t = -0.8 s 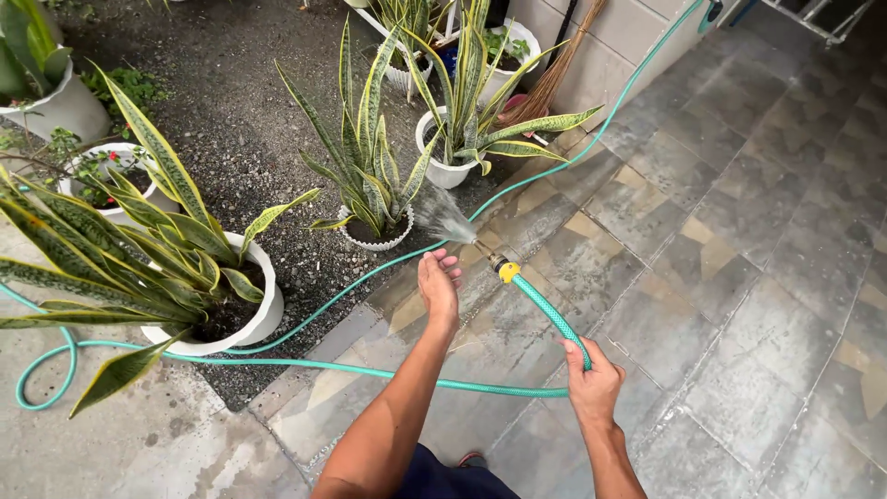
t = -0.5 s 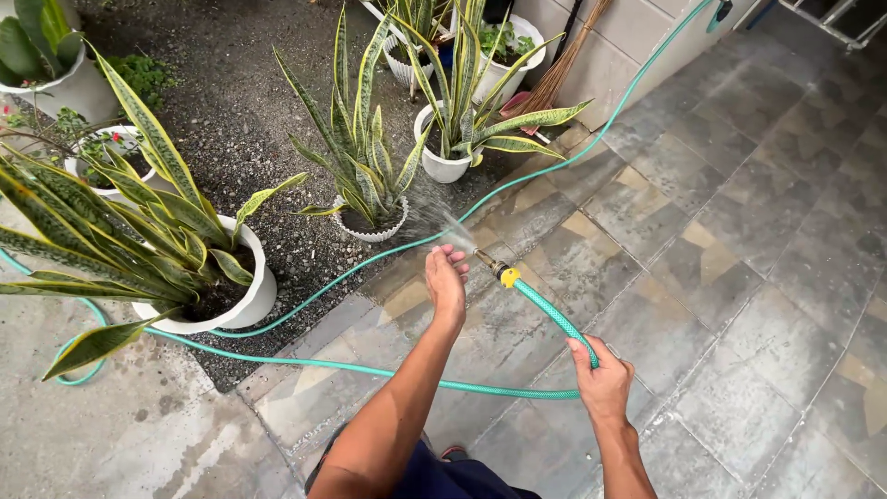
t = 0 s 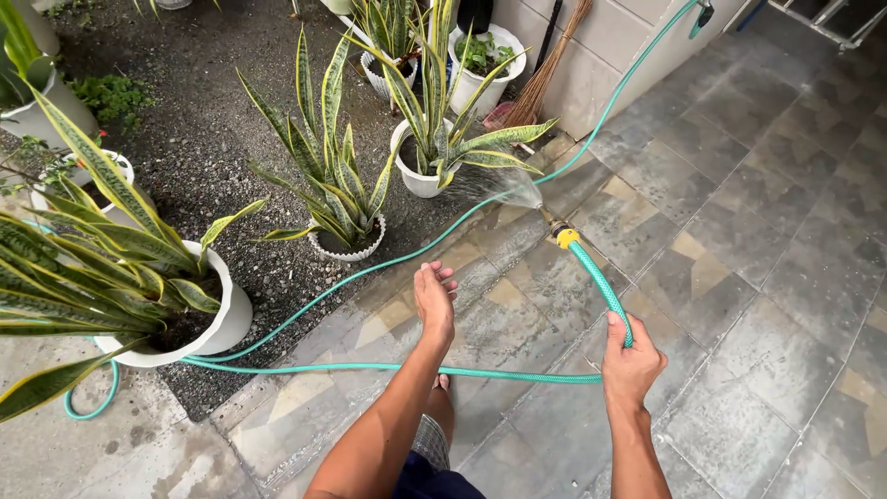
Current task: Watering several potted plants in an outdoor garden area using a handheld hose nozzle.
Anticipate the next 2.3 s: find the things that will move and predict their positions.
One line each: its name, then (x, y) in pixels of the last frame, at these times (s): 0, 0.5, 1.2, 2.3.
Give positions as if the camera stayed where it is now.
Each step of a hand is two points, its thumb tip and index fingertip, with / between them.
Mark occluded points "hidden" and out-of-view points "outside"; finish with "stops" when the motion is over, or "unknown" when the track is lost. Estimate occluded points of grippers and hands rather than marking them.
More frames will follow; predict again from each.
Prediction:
green garden hose with spray nozzle: (586, 262) (582, 177) (606, 108) (647, 48)
left hand: (423, 266)/(439, 265) (462, 227)/(476, 229) (493, 262)/(476, 251) (452, 89)/(456, 94)
right hand: (613, 315)/(618, 314) (611, 217)/(616, 215) (642, 141)/(644, 140) (695, 52)/(703, 48)

